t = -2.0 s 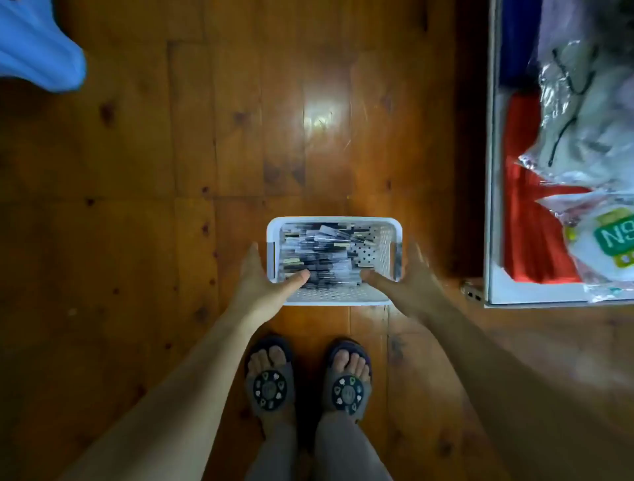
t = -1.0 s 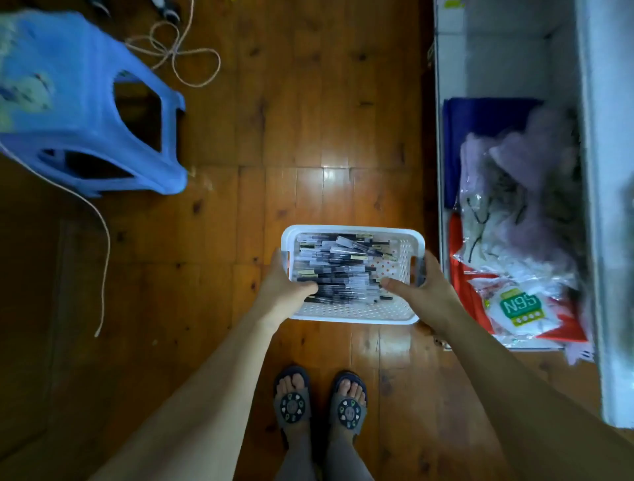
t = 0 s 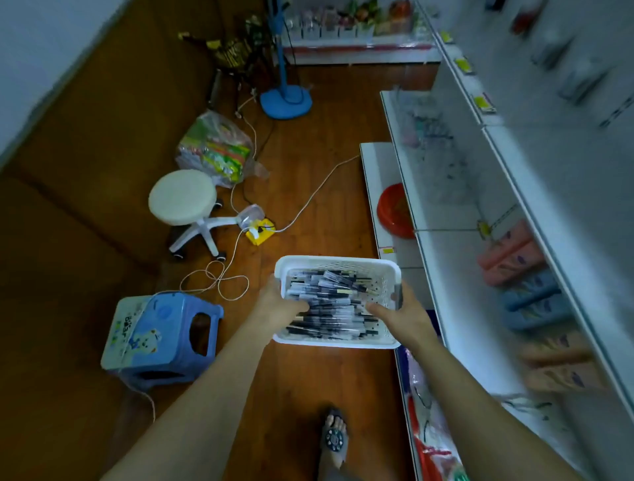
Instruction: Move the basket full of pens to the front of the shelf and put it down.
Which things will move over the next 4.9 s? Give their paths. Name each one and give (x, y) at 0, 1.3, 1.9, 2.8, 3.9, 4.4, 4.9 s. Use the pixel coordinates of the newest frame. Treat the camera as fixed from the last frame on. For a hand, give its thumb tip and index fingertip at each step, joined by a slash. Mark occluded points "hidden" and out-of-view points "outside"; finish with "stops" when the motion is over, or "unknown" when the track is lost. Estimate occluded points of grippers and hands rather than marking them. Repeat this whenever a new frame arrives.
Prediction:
white plastic basket of pens: (337, 301) (322, 60) (333, 17) (348, 17) (352, 97) (349, 143) (348, 157)
left hand: (307, 304)/(292, 283) (304, 65)/(299, 56) (318, 24)/(317, 19) (342, 22)/(347, 22) (347, 101)/(354, 102) (346, 145)/(352, 144) (345, 157)/(352, 156)
right hand: (366, 302)/(387, 279) (341, 68)/(355, 63) (349, 30)/(362, 30) (355, 37)/(373, 46) (354, 110)/(361, 129) (350, 158)/(358, 170) (349, 172)/(357, 182)

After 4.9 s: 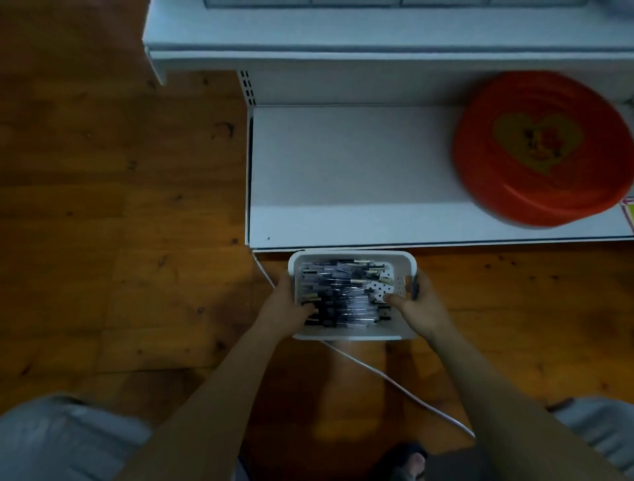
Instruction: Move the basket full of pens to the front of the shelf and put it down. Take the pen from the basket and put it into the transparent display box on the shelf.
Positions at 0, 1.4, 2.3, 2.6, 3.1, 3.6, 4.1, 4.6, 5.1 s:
white plastic basket of pens: (353, 296) (332, 301) stops
black gel pen with gold end: hidden hidden (353, 250) (359, 213) (375, 98) outside outside outside outside
left hand: (310, 303)/(300, 280) (328, 287)/(326, 264) (334, 261)/(348, 261) (349, 232)/(357, 236) (347, 127)/(365, 135) outside outside outside outside
right hand: (383, 295)/(405, 271) (353, 287)/(347, 275) (354, 247)/(364, 197) (355, 203)/(379, 148) (386, 46)/outside unknown

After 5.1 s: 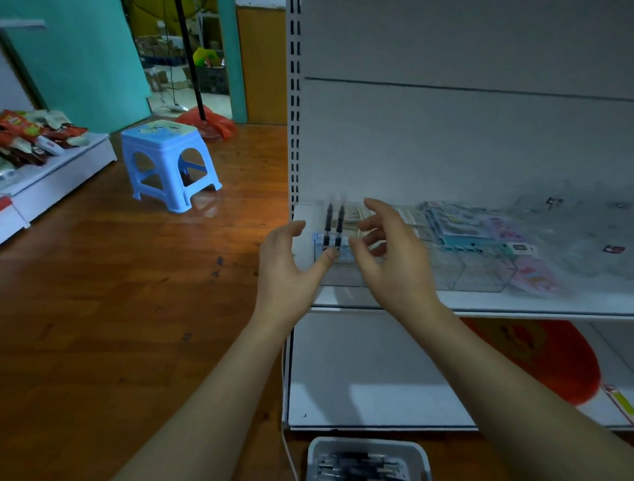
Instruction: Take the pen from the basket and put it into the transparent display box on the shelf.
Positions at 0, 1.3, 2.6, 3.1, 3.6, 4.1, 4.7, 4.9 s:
black gel pen: hidden hidden (381, 367) (407, 312) (395, 266) (369, 183) (351, 211) (341, 215)
left hand: (332, 246)/(304, 218) (368, 462)/(369, 447) (382, 381)/(382, 374) (415, 327)/(415, 322) (400, 290)/(400, 276) (344, 261)/(323, 233) (327, 254)/(321, 235) (330, 251)/(321, 228)
right hand: (352, 237)/(364, 199) (384, 468)/(367, 450) (405, 417)/(409, 414) (448, 342)/(441, 341) (413, 268)/(420, 254) (385, 178)/(389, 160) (356, 205)/(358, 181) (363, 218)/(369, 184)

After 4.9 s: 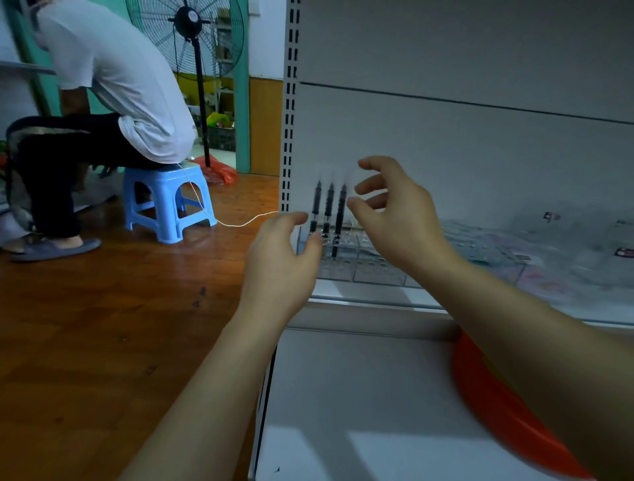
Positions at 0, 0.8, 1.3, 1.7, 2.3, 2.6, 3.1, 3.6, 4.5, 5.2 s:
black gel pen with gold end: hidden hidden hidden outside outside (382, 446) (396, 322) (396, 185) (354, 215) (354, 239)
left hand: (316, 228)/(307, 207) (376, 443)/(370, 411) outside outside outside (373, 471)/(379, 480) (374, 353)/(380, 354) (337, 253)/(319, 219) (331, 256)/(314, 226) (365, 305)/(362, 294)
right hand: (353, 194)/(359, 159) (373, 440)/(367, 406) outside outside outside/(375, 438) (387, 430)/(392, 379) (400, 304)/(417, 270) (411, 166)/(434, 132) (360, 199)/(360, 162) (390, 322)/(394, 290)

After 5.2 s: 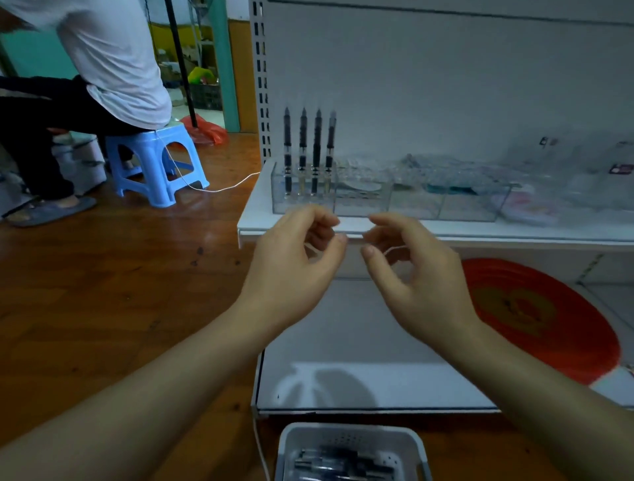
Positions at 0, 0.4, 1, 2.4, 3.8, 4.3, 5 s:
black gel pen with gold end: hidden hidden hidden (367, 309) (292, 132) (289, 146) (288, 148)
left hand: (341, 231)/(338, 221) (342, 396)/(344, 380) outside/(338, 472) (358, 328)/(370, 337) (276, 159)/(276, 147) (272, 156)/(273, 142) (340, 302)/(339, 283)
right hand: (368, 247)/(371, 215) (353, 405)/(346, 379) outside (383, 285)/(384, 259) (282, 91)/(283, 49) (289, 120)/(285, 72) (344, 310)/(343, 286)

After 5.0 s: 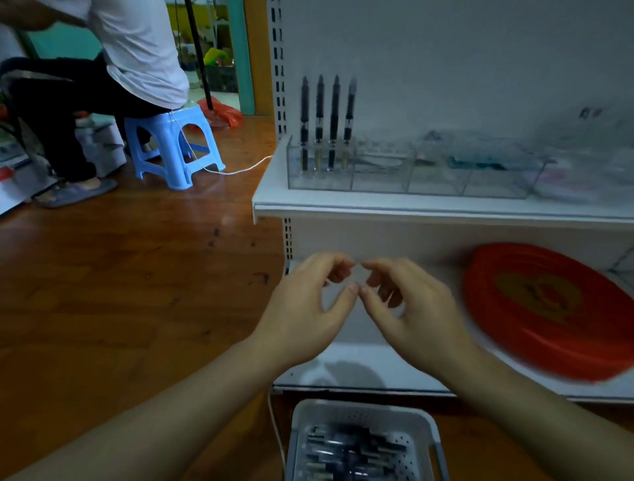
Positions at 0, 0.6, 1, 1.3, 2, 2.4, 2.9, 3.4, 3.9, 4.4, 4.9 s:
black gel pen with gold end: hidden hidden hidden (368, 459) (387, 324) (385, 192) (356, 61) (320, 105) (321, 121) stops
left hand: (356, 281)/(356, 262) (350, 466)/(353, 434) outside/(345, 472) (346, 472)/(354, 465) (391, 346)/(388, 349) (353, 200)/(357, 197) (305, 122)/(283, 99) (307, 132)/(295, 118) (308, 132)/(296, 120) (331, 162)/(323, 146) (360, 340)/(357, 316)
right hand: (360, 289)/(360, 265) (373, 468)/(368, 442) (386, 476)/(380, 478) (384, 436)/(389, 444) (390, 300)/(394, 269) (386, 161)/(409, 116) (367, 9)/outside (318, 59)/(317, 27) (326, 65)/(318, 45) (350, 139)/(352, 117) (365, 342)/(361, 323)

